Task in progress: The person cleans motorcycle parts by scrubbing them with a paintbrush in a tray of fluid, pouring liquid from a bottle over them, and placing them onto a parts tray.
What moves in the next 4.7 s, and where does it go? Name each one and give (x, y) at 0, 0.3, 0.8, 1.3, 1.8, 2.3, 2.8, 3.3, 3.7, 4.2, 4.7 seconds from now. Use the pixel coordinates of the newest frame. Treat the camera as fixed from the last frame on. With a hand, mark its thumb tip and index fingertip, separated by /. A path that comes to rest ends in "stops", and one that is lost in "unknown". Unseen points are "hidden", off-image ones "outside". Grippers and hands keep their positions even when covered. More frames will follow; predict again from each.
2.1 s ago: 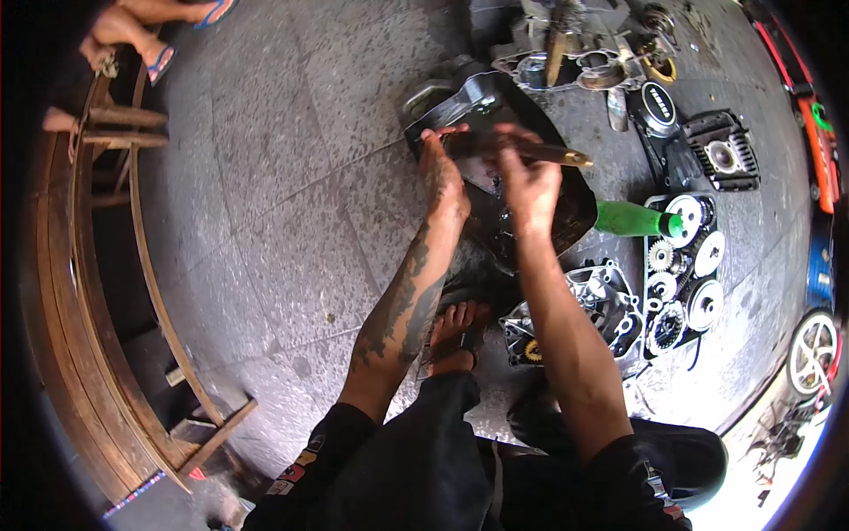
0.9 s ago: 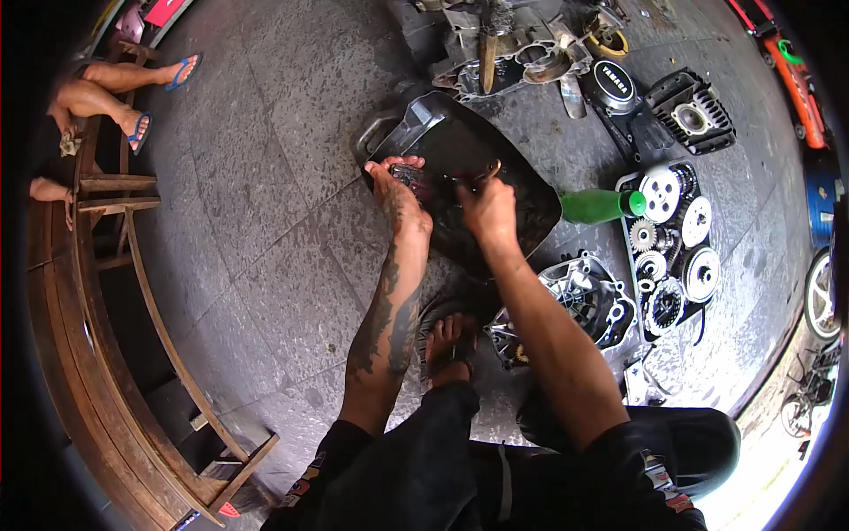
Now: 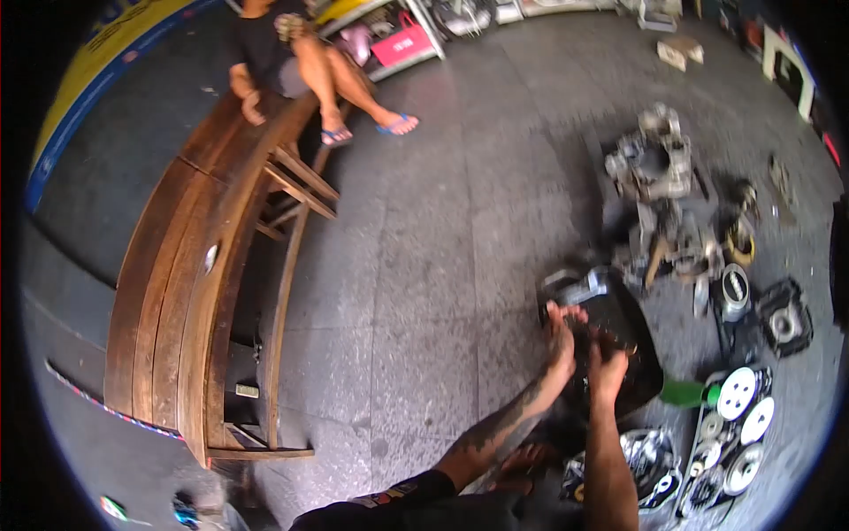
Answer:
wooden-handled paintbrush: (605, 342) (610, 338) (614, 357) (626, 351) (613, 343) (620, 355) (612, 353) (605, 354) (613, 346) (611, 347) (607, 362)
right hand: (595, 342)/(598, 329) (594, 334)/(598, 323) (602, 355)/(605, 343) (609, 352)/(615, 340) (605, 341)/(612, 328) (615, 356)/(619, 349) (604, 349)/(607, 339) (595, 353)/(599, 345) (602, 344)/(607, 331) (599, 346)/(603, 336) (599, 363)/(598, 349)

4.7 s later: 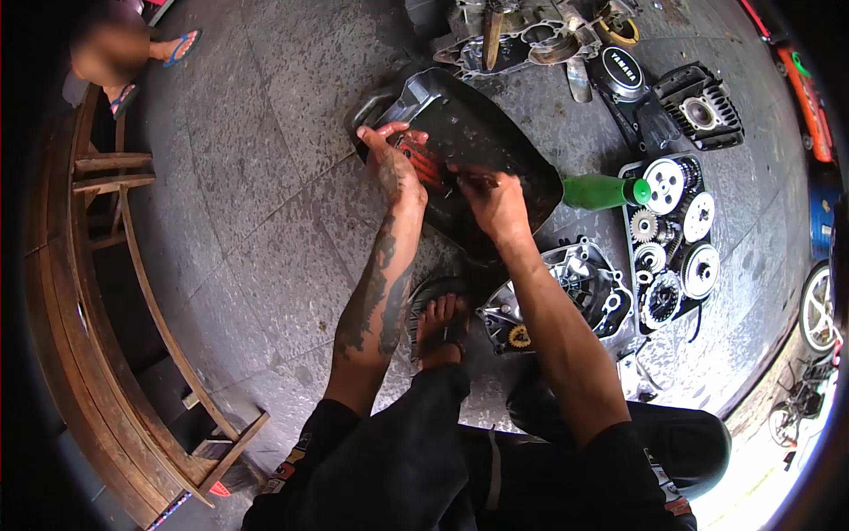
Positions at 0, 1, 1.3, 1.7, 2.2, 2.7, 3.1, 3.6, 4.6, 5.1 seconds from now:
wooden-handled paintbrush: (475, 179) (484, 180) (479, 175) (475, 160) (487, 160) (487, 168) (488, 163) (473, 155) (436, 160) (449, 152)
red and black rectangular cover plate: (421, 162) (424, 164) (417, 162) (411, 162) (410, 153) (422, 156) (419, 150) (426, 154) (407, 157) (402, 154)
left hand: (352, 130)/(400, 126) (362, 138)/(404, 137) (353, 140)/(394, 133) (356, 147)/(389, 142) (341, 142)/(380, 131) (347, 146)/(382, 136) (345, 139)/(383, 127) (366, 139)/(402, 132) (353, 139)/(385, 136) (339, 140)/(382, 131)
right hand: (463, 183)/(456, 168) (466, 177)/(468, 165) (466, 173)/(470, 159) (455, 168)/(458, 155) (471, 162)/(473, 145) (470, 165)/(471, 150) (474, 162)/(471, 149) (453, 162)/(454, 142) (409, 161)/(407, 142) (423, 152)/(424, 135)

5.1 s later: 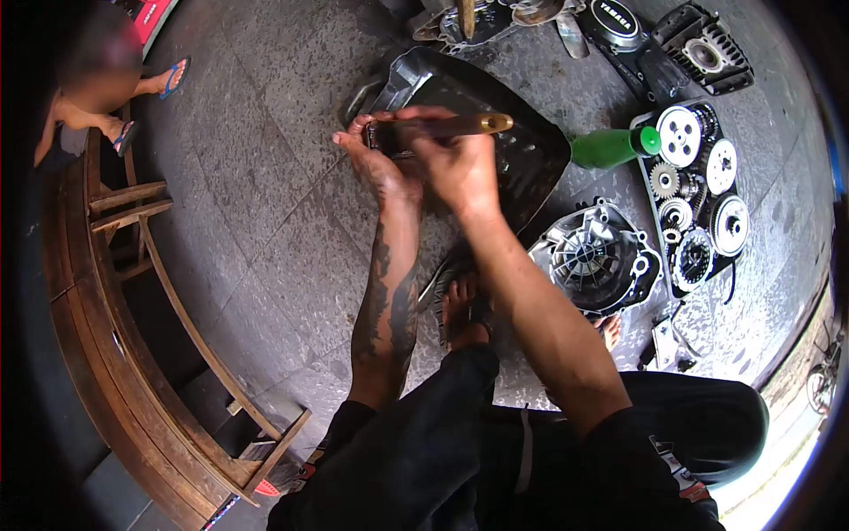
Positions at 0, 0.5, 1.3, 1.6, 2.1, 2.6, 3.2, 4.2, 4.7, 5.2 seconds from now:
wooden-handled paintbrush: (438, 129) (464, 132) (518, 154) (501, 130) (488, 130) (472, 118) (472, 130) (487, 138) (501, 129) (507, 127)
red and black rectangular cover plate: (395, 138) (398, 139) (428, 137) (416, 157) (419, 158) (421, 152) (427, 155) (423, 147) (415, 139) (448, 140)
left hand: (330, 136)/(371, 120) (321, 140)/(360, 120) (328, 120)/(376, 120) (367, 111)/(380, 116) (379, 112)/(390, 92) (378, 109)/(407, 89) (393, 115)/(406, 98) (347, 122)/(386, 132) (368, 129)/(384, 121) (422, 116)/(433, 112)
right hand: (411, 133)/(410, 116) (436, 138)/(434, 121) (486, 146)/(486, 132) (487, 134)/(487, 127) (461, 137)/(462, 128) (431, 133)/(428, 119) (452, 140)/(457, 136) (458, 141)/(458, 126) (477, 132)/(480, 124) (471, 111)/(475, 96)

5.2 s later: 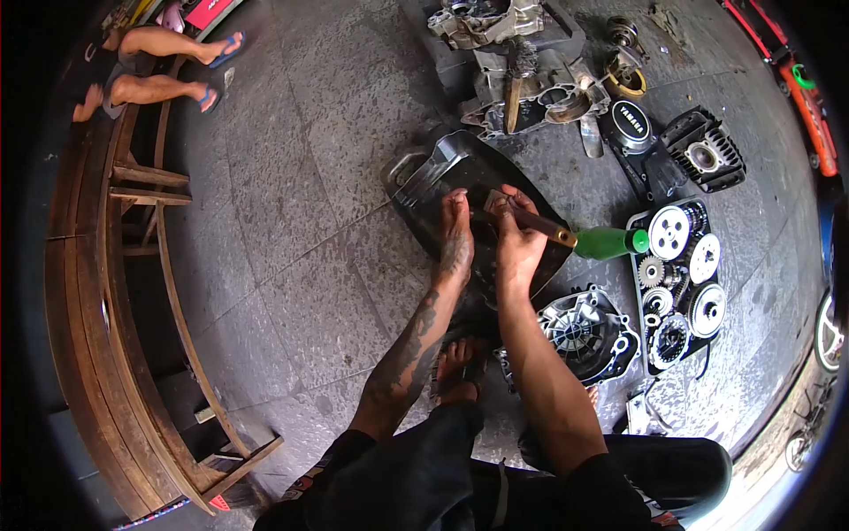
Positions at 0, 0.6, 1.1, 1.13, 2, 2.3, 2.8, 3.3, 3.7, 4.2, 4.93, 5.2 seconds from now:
wooden-handled paintbrush: (529, 219) (555, 216) (530, 237) (533, 237) (502, 227) (506, 221) (489, 284) (499, 295) stops
red and black rectangular cover plate: (475, 219) (474, 223) (448, 204) (450, 204) (448, 210) (451, 215) (439, 211) (460, 211) (465, 212) (479, 218) (483, 220) (486, 219)
green plastic bottle: (610, 243) (610, 243) (610, 243) (610, 243) (610, 243) (610, 243) (610, 243) (610, 243) (626, 210) (559, 245) (548, 194) (554, 191)
left hand: (459, 195)/(466, 191) (478, 226)/(475, 219) (404, 179)/(435, 176) (403, 181)/(436, 175) (402, 195)/(436, 180) (414, 182)/(440, 172) (399, 181)/(421, 174) (411, 183)/(452, 167) (418, 191)/(455, 177) (445, 188)/(481, 178) (453, 186)/(495, 183) (454, 187)/(495, 183)
right hand: (501, 200)/(506, 187) (532, 195)/(535, 184) (510, 232)/(509, 218) (510, 234)/(510, 220) (484, 225)/(485, 214) (481, 217)/(480, 205) (511, 274)/(499, 266) (585, 263)/(620, 235) (595, 235)/(630, 199) (609, 269)/(595, 216) (601, 216)/(593, 166) (604, 213)/(596, 166)

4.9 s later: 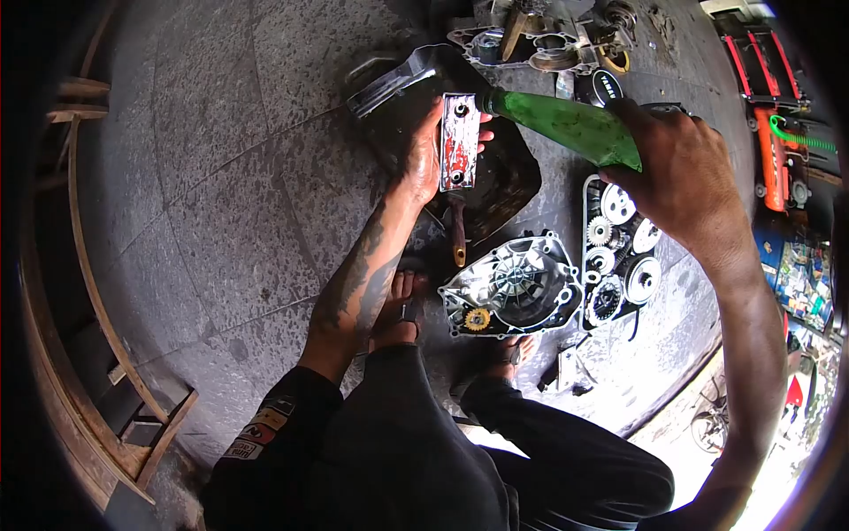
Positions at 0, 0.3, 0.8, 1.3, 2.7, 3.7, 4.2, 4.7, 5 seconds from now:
red and black rectangular cover plate: (459, 141) (462, 141) (456, 137) (462, 139) (458, 130) (458, 130) (467, 138) (474, 136) (475, 121)
green plastic bottle: (568, 127) (575, 126) (579, 167) (585, 144) (576, 175) (585, 175) (580, 161) (579, 161) (596, 162)
left hand: (436, 96)/(478, 105) (437, 96)/(478, 104) (424, 94)/(471, 96) (452, 107)/(459, 106) (419, 96)/(444, 93) (429, 93)/(454, 86) (421, 92)/(478, 96) (470, 119)/(467, 106) (474, 122)/(475, 99)
right hand: (618, 165)/(624, 117) (622, 163)/(627, 117) (620, 203)/(627, 149) (629, 184)/(636, 140) (618, 210)/(621, 161) (622, 212)/(626, 167) (629, 200)/(633, 148) (623, 203)/(628, 151) (640, 200)/(644, 147)

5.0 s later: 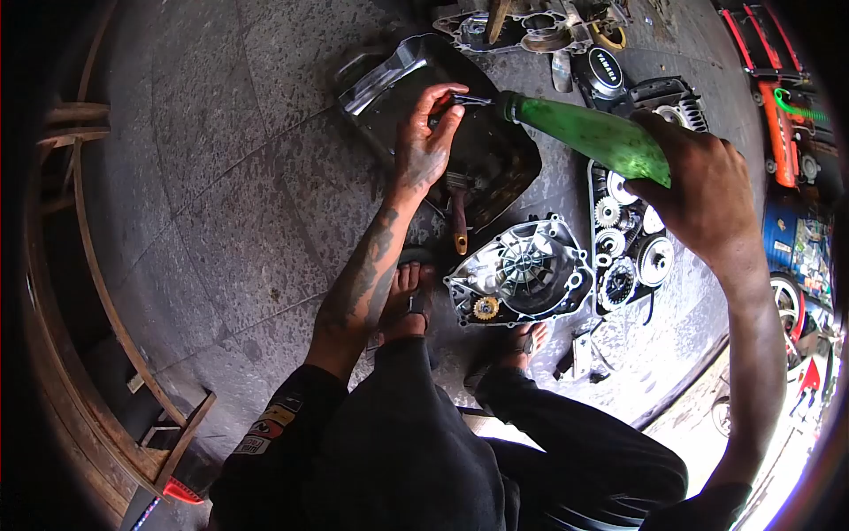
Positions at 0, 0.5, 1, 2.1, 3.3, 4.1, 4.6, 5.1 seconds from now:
red and black rectangular cover plate: (464, 106) (432, 126) (441, 123) (483, 159) (642, 264) (638, 288) stops
green plastic bottle: (588, 137) (572, 127) (583, 169) (591, 201) (659, 368) (644, 402) (590, 424) (581, 409)
grimy reddish rectangular cover plate: (581, 354) (581, 354) (581, 354) (581, 354) (581, 354) (581, 354) (587, 363) (630, 342)
left hand: (464, 108)/(462, 84) (386, 86)/(438, 79) (378, 76)/(444, 85) (485, 115)/(480, 109) (644, 233)/(637, 233) (652, 264)/(642, 262) (571, 362)/(601, 361) (637, 350)/(632, 347)
right hand: (639, 174)/(638, 118) (631, 171)/(627, 109) (629, 208)/(628, 154) (598, 252)/(608, 229) (649, 383)/(647, 365) (636, 398)/(640, 389) (583, 412)/(591, 420) (574, 399)/(586, 406)

